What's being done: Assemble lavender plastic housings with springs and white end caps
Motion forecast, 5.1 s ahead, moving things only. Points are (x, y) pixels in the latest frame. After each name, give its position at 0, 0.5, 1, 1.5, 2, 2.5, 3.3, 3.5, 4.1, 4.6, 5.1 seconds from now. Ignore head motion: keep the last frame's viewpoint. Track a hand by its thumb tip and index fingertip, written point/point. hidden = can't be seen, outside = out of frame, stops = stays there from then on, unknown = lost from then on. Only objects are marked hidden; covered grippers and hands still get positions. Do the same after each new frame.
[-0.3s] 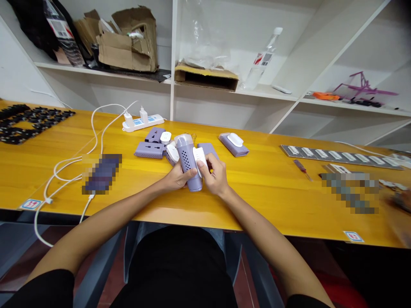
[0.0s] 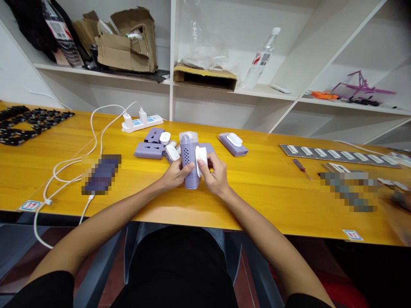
lavender housing with white oval cover and clear cap: (191, 161) (198, 157) (236, 136) (230, 141) (213, 140) (224, 143) (222, 147) stops
left hand: (194, 164)/(198, 161) (190, 159)/(192, 147) (197, 165)/(197, 154) (197, 167)/(199, 157) (192, 158)/(185, 142) (194, 160)/(189, 148) (196, 163)/(192, 151) (196, 163)/(193, 152) (191, 164)/(192, 164) (187, 164)/(190, 158) (186, 164)/(188, 156)
right hand: (199, 162)/(202, 167) (195, 161)/(201, 151) (224, 143)/(247, 133) (225, 147)/(243, 139) (210, 150)/(225, 136) (221, 149)/(234, 142) (220, 150)/(239, 140) (220, 149)/(239, 141) (219, 147)/(239, 141) (195, 164)/(195, 148) (194, 173)/(193, 160)

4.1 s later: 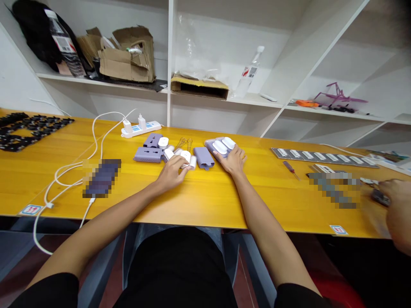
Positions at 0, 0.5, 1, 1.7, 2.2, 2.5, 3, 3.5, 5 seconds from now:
lavender slotted housing shell: (204, 157) (204, 157) (204, 157) (202, 157) (202, 155) (202, 155) (202, 155) (202, 155) (185, 161)
white cylindrical end insert: (193, 162) (193, 162) (193, 170) (189, 174) (186, 161) (184, 160) (191, 162) (216, 152) (211, 159)
clear plastic cap: hidden hidden hidden (207, 160) (200, 166) (186, 184) stops
left hand: (189, 167)/(190, 167) (184, 167)/(188, 162) (183, 167)/(186, 160) (194, 180)/(192, 175) (185, 164)/(191, 156) (184, 163)/(187, 153) (190, 167)/(190, 155) (195, 174)/(194, 157) (188, 167)/(181, 148)
right hand: (215, 151)/(233, 145) (192, 167)/(193, 152) (191, 176)/(190, 163) (204, 161)/(204, 154) (198, 167)/(203, 170) (186, 187)/(190, 172) (192, 169)/(191, 162) (213, 154)/(208, 146) (211, 157)/(206, 152)

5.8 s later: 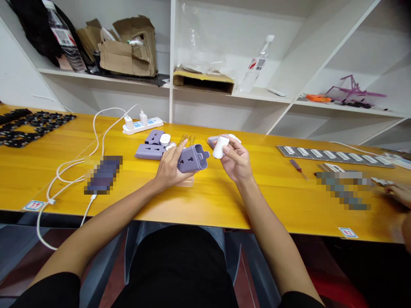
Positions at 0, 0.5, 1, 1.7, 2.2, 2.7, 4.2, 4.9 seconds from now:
lavender slotted housing shell: (192, 159) (194, 157) (192, 157) (183, 158) (187, 159) (186, 159) (189, 162) (189, 161)
white cylindrical end insert: (220, 148) (217, 151) (212, 156) (214, 149) (204, 158) (201, 160) (197, 163) (200, 159)
left hand: (197, 171)/(188, 140) (199, 173)/(190, 144) (198, 173)/(182, 142) (191, 163)/(184, 139) (187, 165)/(194, 146) (187, 166)/(194, 144) (187, 164)/(195, 153) (187, 165)/(196, 150)
right hand: (223, 148)/(222, 137) (217, 148)/(215, 141) (205, 156)/(201, 148) (211, 149)/(214, 143) (205, 158)/(209, 152) (200, 158)/(206, 155) (197, 163)/(191, 160) (199, 160)/(196, 152)

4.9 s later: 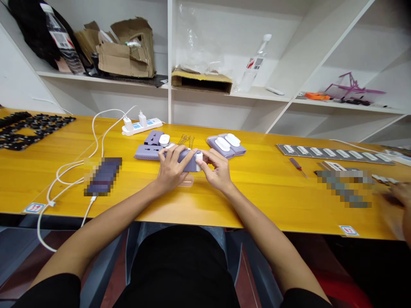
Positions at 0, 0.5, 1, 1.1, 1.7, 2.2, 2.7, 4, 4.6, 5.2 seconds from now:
lavender slotted housing shell: (188, 161) (185, 157) (184, 157) (183, 157) (189, 161) (190, 162) (190, 163) (178, 153) (186, 159) (186, 159)
white cylindrical end insert: (199, 159) (195, 155) (192, 152) (188, 152) (193, 161) (194, 162) (194, 163) (184, 146) (193, 155) (194, 156)
clear plastic cap: (186, 181) (186, 181) (186, 181) (186, 181) (186, 181) (186, 181) (186, 181) (197, 165) (201, 155) (197, 156)
left hand: (187, 165)/(195, 150) (187, 165)/(188, 141) (195, 168)/(184, 139) (195, 169)/(181, 138) (196, 179)/(187, 142) (198, 179)/(189, 143) (198, 179)/(191, 144) (190, 161)/(177, 134) (188, 166)/(190, 143) (186, 165)/(189, 143)
right hand: (198, 160)/(195, 152) (205, 150)/(204, 151) (186, 174)/(184, 144) (184, 174)/(183, 146) (184, 179)/(187, 144) (184, 182)/(189, 149) (187, 183)/(191, 151) (192, 168)/(191, 159) (201, 154)/(199, 148) (197, 156)/(198, 149)

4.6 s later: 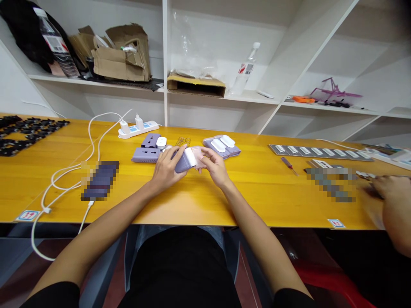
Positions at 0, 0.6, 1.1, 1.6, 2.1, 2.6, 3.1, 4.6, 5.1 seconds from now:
lavender slotted housing shell: (184, 161) (183, 161) (184, 162) (186, 165) (170, 157) (162, 153) (162, 154) (173, 164) (179, 180)
white cylindrical end insert: (190, 157) (191, 157) (191, 156) (192, 157) (156, 143) hidden hidden hidden (192, 177)
clear plastic cap: (198, 157) (194, 157) (193, 156) (194, 158) (155, 142) hidden hidden hidden (194, 177)
white oval cover: hidden hidden hidden hidden (182, 152) (181, 159) (195, 160) (212, 161) (212, 161)
left hand: (185, 168)/(187, 145) (184, 167)/(187, 145) (183, 167)/(187, 146) (189, 170)/(190, 146) (168, 141)/(164, 141) (150, 135)/(159, 136) (152, 136)/(161, 140) (175, 147)/(176, 148) (187, 189)/(195, 170)
right hand: (198, 156)/(196, 150) (194, 158)/(195, 151) (191, 163)/(193, 151) (192, 162)/(190, 152) (177, 182)/(177, 156) (179, 176)/(178, 158) (190, 166)/(193, 159) (185, 166)/(185, 165) (190, 165)/(189, 163)

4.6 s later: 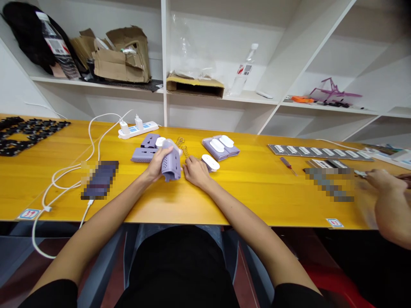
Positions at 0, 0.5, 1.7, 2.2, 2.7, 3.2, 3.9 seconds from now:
lavender slotted housing shell: (171, 163) (178, 180) stops
white oval cover: (211, 162) (211, 162) (209, 157) (220, 161) (223, 171) hidden hidden
left hand: (174, 147)/(175, 148) (186, 189)/(194, 170) (179, 157)/(180, 153) stops
right hand: (184, 166)/(184, 166) (190, 165)/(189, 163) (207, 160)/(208, 153) (221, 159)/(222, 158) (221, 156)/(217, 153) (208, 165)/(204, 162) (204, 165)/(204, 160)

